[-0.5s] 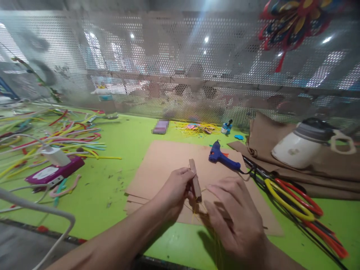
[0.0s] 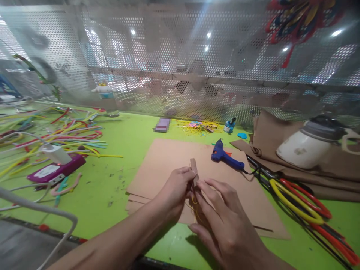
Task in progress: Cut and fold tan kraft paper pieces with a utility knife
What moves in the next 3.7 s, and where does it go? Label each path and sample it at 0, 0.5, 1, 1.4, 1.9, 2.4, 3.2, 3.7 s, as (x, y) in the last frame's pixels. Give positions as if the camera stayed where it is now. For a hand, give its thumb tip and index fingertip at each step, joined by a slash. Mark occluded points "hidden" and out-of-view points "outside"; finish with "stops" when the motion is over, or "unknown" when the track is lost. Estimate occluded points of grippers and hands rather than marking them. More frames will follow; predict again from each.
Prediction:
accordion-folded kraft paper strip: (196, 177) (195, 178) (194, 175) (193, 176) (196, 177) (195, 176) (185, 171) (192, 180)
thin yellow string: (196, 202) (206, 214) (209, 215) (209, 215) (209, 215) (213, 214) (263, 240) (236, 249)
left hand: (200, 173)/(195, 180) (195, 170)/(195, 175) (193, 165)/(199, 171) (192, 165)/(203, 174) (194, 166)/(204, 174) (197, 167)/(206, 173) (192, 166)/(209, 170) (198, 173)/(199, 184)
right hand: (195, 223)/(194, 193) (226, 188)/(221, 192) (218, 181)/(216, 190) (225, 182)/(212, 181) (221, 184)/(210, 181) (216, 185)/(206, 169) unknown

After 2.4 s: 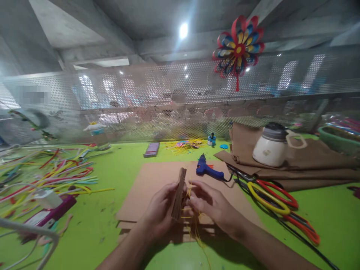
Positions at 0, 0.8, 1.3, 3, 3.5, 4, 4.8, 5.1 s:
accordion-folded kraft paper strip: (179, 194) (168, 191) (175, 198) (204, 185) (210, 182) (205, 187) (195, 208) (195, 195)
thin yellow string: (195, 225) (227, 235) (210, 249) (228, 212) (239, 214) (243, 224) (213, 226) (210, 230)
left hand: (180, 186)/(187, 189) (173, 185)/(187, 186) (179, 190)/(179, 200) (189, 192)/(194, 205) (187, 192)/(186, 205) (176, 182)/(178, 187) (199, 185)/(200, 190) (192, 177)/(189, 180)
right hand: (192, 198)/(187, 185) outside/(288, 248) (236, 183)/(227, 167) (213, 177)/(215, 178) (219, 173)/(222, 176) (216, 177)/(220, 180) (209, 183)/(199, 177) (199, 192)/(196, 193)

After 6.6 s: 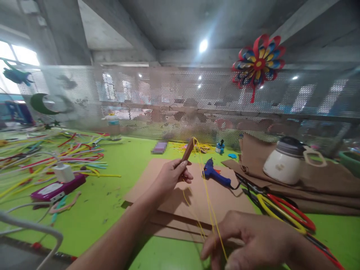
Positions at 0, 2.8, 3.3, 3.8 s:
accordion-folded kraft paper strip: (186, 154) hidden (198, 201) (204, 206)
thin yellow string: (206, 191) (209, 186) (232, 204) (208, 193)
right hand: (225, 262)/(204, 255) (264, 174)/(270, 187) (291, 173)/(289, 173) (225, 202)/(234, 222)

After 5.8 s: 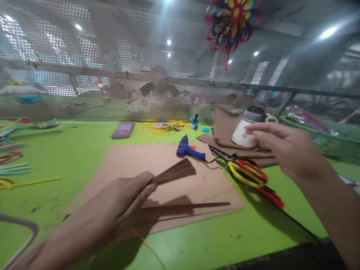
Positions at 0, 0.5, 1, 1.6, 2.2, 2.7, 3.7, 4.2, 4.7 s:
accordion-folded kraft paper strip: (163, 178) (136, 145) (130, 95) (131, 104) (148, 185) (151, 202) (154, 220) (141, 207) (169, 211)
thin yellow string: (217, 171) (212, 189) (177, 116) (173, 142) hidden hidden (284, 193) (229, 215) hidden
left hand: (155, 188)/(149, 201) (124, 161)/(129, 168) (114, 113)/(121, 125) (110, 122)/(110, 140) (99, 213)/(115, 211) (118, 227)/(127, 229) (126, 242)/(121, 255) (120, 223)/(111, 238) (148, 220)/(158, 215)
right hand: (250, 133)/(246, 129) (216, 175)/(215, 184) unknown

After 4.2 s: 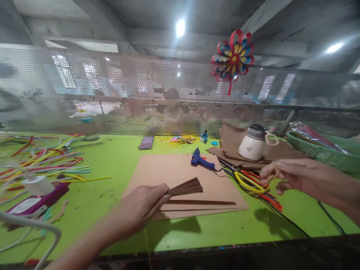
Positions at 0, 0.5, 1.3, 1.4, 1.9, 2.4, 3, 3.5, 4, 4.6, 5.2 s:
accordion-folded kraft paper strip: (177, 191) (197, 186) (189, 185) (185, 187) (188, 201) (177, 221) (121, 136) (178, 178) (186, 180) (183, 180) (190, 179)
thin yellow string: (231, 194) (149, 239) (184, 214) (181, 216) (193, 234) (192, 222) (173, 144) (212, 185) (215, 183) (210, 179) (204, 189)
left hand: (169, 196)/(161, 207) (188, 188)/(191, 191) (191, 178)/(189, 193) (193, 180)/(189, 191) (190, 214)/(186, 227) (169, 241)/(173, 228) (121, 137)/(123, 152) (181, 183)/(177, 180) (188, 183)/(185, 187) (184, 184)/(183, 187) (192, 184)/(192, 184)
right hand: (275, 162)/(276, 179) (210, 201)/(203, 200) (194, 191)/(192, 196) (187, 198)/(185, 200) (195, 213)/(178, 190) (191, 230)/(200, 239) (212, 164)/(201, 185) (236, 188)/(235, 192) (240, 172)/(235, 172) (227, 175)/(223, 177) (211, 204)/(209, 210)

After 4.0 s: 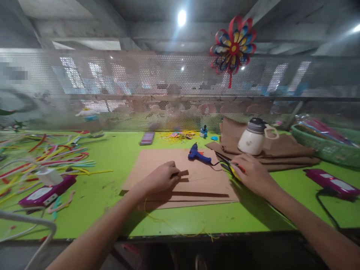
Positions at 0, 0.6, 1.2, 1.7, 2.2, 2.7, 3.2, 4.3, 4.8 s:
thin yellow string: (208, 177) (204, 173) (198, 183) (196, 187) (202, 180) stops
left hand: (182, 176)/(180, 180) (177, 177)/(177, 181) (186, 178)/(187, 178) (190, 177)/(188, 176) stops
right hand: (233, 166)/(230, 167) (220, 169)/(217, 171) (201, 196)/(200, 202) (201, 196)/(204, 202) (202, 197)/(204, 204) (202, 197)/(205, 204) (200, 195)/(203, 202) stops

